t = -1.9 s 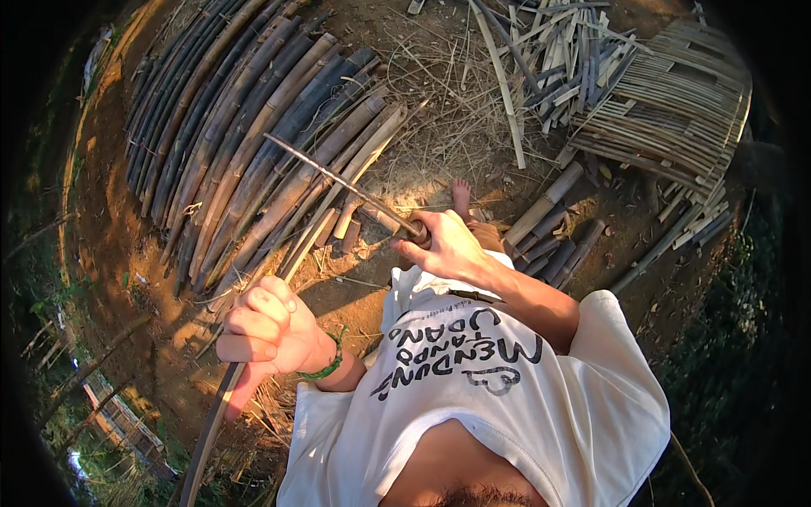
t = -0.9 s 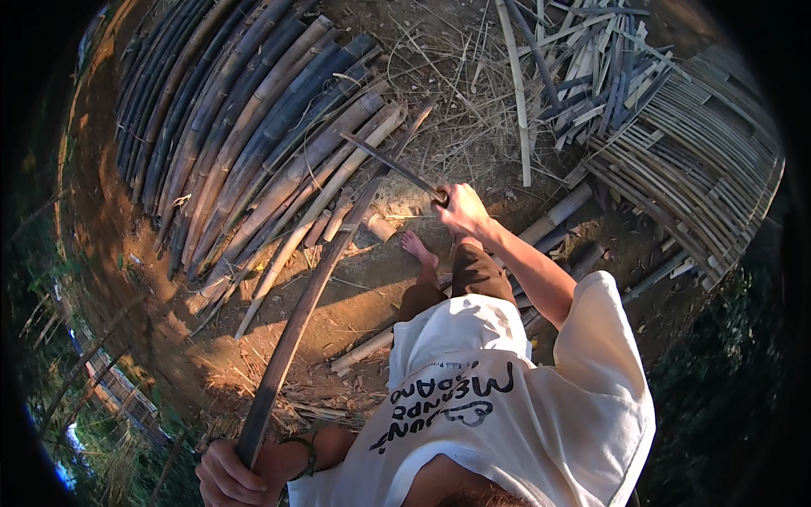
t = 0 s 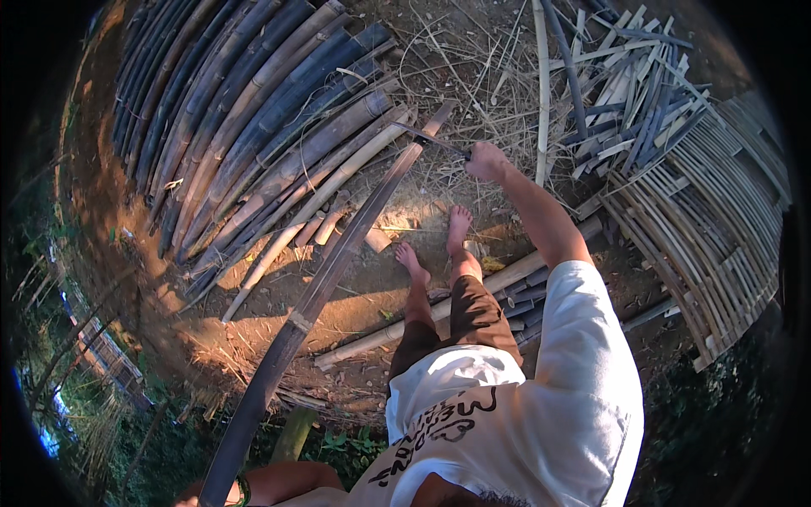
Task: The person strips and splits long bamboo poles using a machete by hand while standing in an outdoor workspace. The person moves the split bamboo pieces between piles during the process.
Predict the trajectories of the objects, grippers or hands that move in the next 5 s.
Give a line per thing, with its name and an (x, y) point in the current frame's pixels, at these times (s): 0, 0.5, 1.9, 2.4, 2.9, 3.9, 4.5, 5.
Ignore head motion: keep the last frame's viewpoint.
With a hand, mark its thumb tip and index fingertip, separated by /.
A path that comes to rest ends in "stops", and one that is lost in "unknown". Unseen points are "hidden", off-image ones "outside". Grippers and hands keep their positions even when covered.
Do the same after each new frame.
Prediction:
machete with wooden handle: (441, 143) (429, 164) (465, 153) (483, 165) (509, 268) (485, 316) (477, 232) (542, 154)
long dark-skinned bamboo strip: (323, 281) (343, 298) (309, 277) (287, 274) (221, 346) (171, 461) (107, 366) (91, 257)
left hand: outside outside (181, 503)/outside outside (155, 481)/(140, 446) (130, 492)/(138, 489) unknown
right hand: (469, 167)/(474, 164) (475, 172)/(476, 167) (472, 176)/(479, 177) (475, 172)/(483, 179) (505, 289)/(512, 289) (465, 339)/(475, 336) (453, 286)/(463, 270) (507, 221)/(513, 197)

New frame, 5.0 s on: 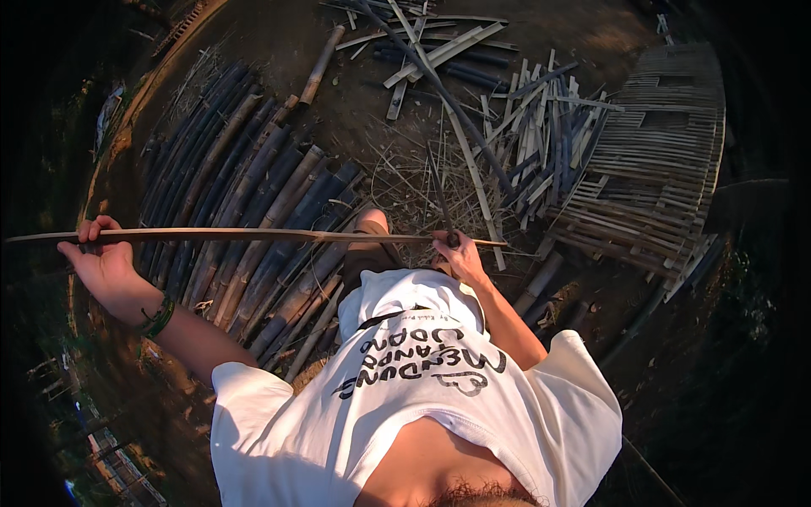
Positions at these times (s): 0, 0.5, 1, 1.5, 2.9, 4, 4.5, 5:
machete with wooden handle: (444, 203) (458, 133) (414, 40) (393, 3) outside outside outside outside
long dark-skinned bamboo strip: (247, 233) (290, 169) (287, 96) (292, 39) (295, 10) outside outside outside
left hand: (63, 247)/(83, 235) (135, 115)/(151, 109) (189, 30)/(197, 32) outside outside outside outside outside
right hand: (438, 245)/(441, 234) (444, 168)/(450, 171) (406, 57)/(417, 58) (382, 12)/(393, 20) outside outside outside outside

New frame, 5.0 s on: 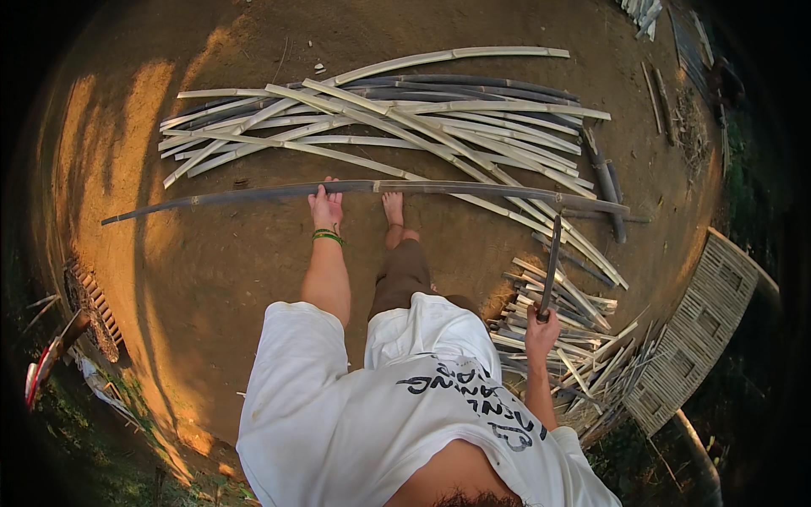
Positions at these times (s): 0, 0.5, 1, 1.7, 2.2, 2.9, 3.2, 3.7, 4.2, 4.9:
machete with wooden handle: (551, 273) (517, 282) (512, 291) (554, 277) (558, 269) (557, 271) (558, 271) (556, 270) (551, 260) (555, 267)
long dark-skinned bamboo strip: (370, 186) (387, 125) (387, 125) hidden hidden hidden hidden hidden hidden hidden
long split bamboo slat, pale inside: (454, 161) (454, 161) (454, 161) (454, 161) (454, 161) (541, 225) (546, 219) stops
left hand: (319, 186)/(316, 185) (325, 139)/(325, 146) (395, 196)/(388, 194) (499, 219)/(502, 201) (526, 217)/(534, 210) (535, 224)/(541, 219) (558, 238)/(566, 229) (506, 162)/(509, 151) (524, 123)/(529, 113) (519, 214)/(536, 195)
right hand: (531, 307)/(537, 311) (500, 313)/(507, 321) (496, 312)/(496, 316) (545, 279)/(542, 281) (551, 268)/(549, 268) (551, 269)/(548, 269) (552, 270)/(549, 269) (551, 270)/(548, 269) (547, 261)/(543, 260) (549, 267)/(546, 266)

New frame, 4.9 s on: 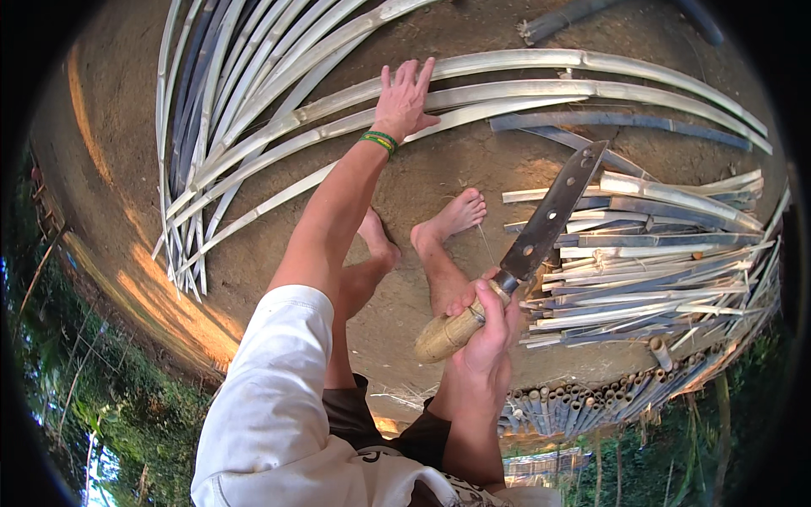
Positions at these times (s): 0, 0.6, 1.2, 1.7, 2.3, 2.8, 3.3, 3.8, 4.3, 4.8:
machete with wooden handle: (522, 257) (528, 272) (577, 377) (494, 452) (450, 455) (491, 459) (548, 455) (593, 449) (648, 438) (670, 426)
long split bamboo slat, pale inside: (444, 68) (451, 89) (552, 239) (626, 439) (655, 504) outside (726, 423) (746, 370) (759, 342) (740, 286)
long split bamboo slat, pale inside: (450, 98) (449, 99) (543, 273) (598, 473) outside hidden (727, 444) (749, 387) (762, 358) (751, 299)
left hand: (437, 118)/(428, 57) (436, 114)/(435, 85) (571, 378)/(586, 358) outside outside outside outside (693, 473)/(697, 474) (724, 445)/(727, 446) (741, 379)/(746, 377)
right hand: (481, 285)/(486, 274) (484, 296)/(490, 285) (552, 379)/(544, 376) (469, 452)/(467, 450) (436, 456)/(432, 452) (482, 461)/(480, 457) (539, 459)/(536, 456) (588, 452)/(585, 451) (641, 442)/(638, 441) (668, 430)/(665, 428)

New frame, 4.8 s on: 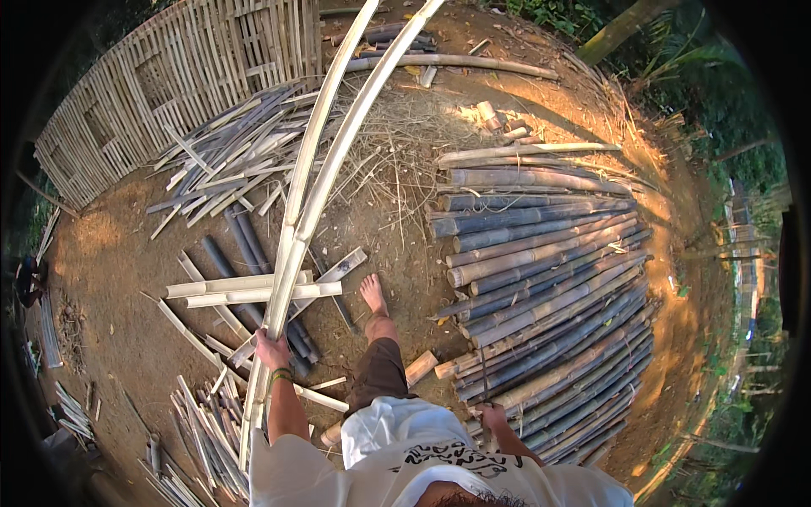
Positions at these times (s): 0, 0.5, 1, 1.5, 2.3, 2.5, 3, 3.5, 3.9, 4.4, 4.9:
machete with wooden handle: (485, 387) (500, 296) (452, 181) (404, 151) (397, 159) (405, 160) (442, 132) (430, 63) outside outside outside
long split bamboo slat, pale inside: (294, 260) (320, 260) (320, 260) (320, 260) (334, 225) (335, 229) (331, 209) (314, 158) (308, 136) (320, 116) (312, 174)
left hand: (278, 336)/(264, 331) (304, 320)/(285, 318) (322, 261)/(325, 274) (348, 191)/(333, 191) (349, 159)/(344, 156) (351, 150)/(346, 148) (342, 111)/(337, 115) (325, 74)/(323, 88) (314, 53)/(313, 73) (324, 47)/(322, 67) (238, 185)/(207, 203)
right hand: (475, 405)/(477, 405) (492, 309)/(495, 312) (451, 197)/(457, 200) (398, 156)/(401, 161) (391, 164)/(392, 167) (400, 164)/(402, 168) (438, 139)/(440, 143) (419, 75)/(424, 81) (366, 18)/(374, 14) outside outside

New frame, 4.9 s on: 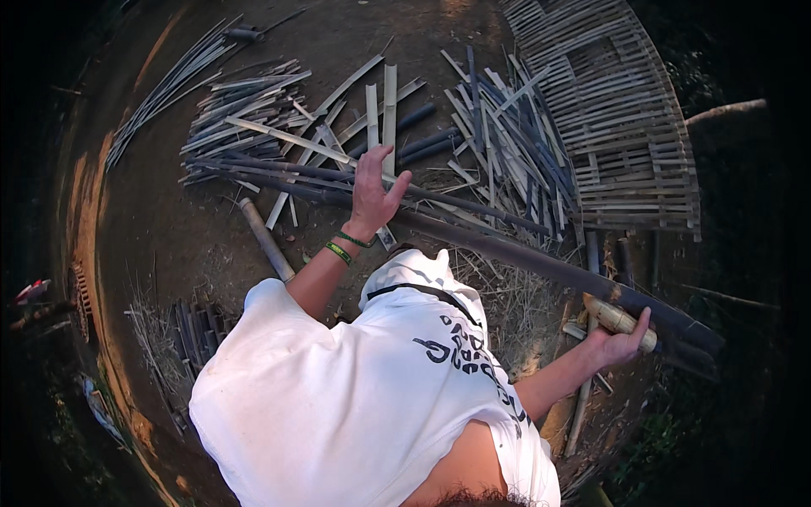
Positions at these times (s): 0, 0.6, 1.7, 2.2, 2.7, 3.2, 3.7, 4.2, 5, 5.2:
machete with wooden handle: (653, 340) (707, 375) (587, 244) (538, 243) (561, 305) (545, 319) (556, 366) (574, 379) (571, 378) (579, 428)
long split bamboo slat, pale inside: (437, 228) (428, 219) hidden hidden (448, 76) (439, 157) (440, 224) (507, 295) (578, 324) (588, 331)
left hand: (407, 177)/(393, 152) (349, 176)/(344, 184) unknown
right hand: (647, 309)/(652, 312) (712, 343)/(711, 338) (567, 245)/(571, 242) (514, 255)/(515, 250) (547, 297)/(541, 293) (554, 305)/(545, 304) (568, 354)/(562, 357) (578, 360)/(577, 364) (563, 355)/(554, 357) (568, 411)/(561, 409)

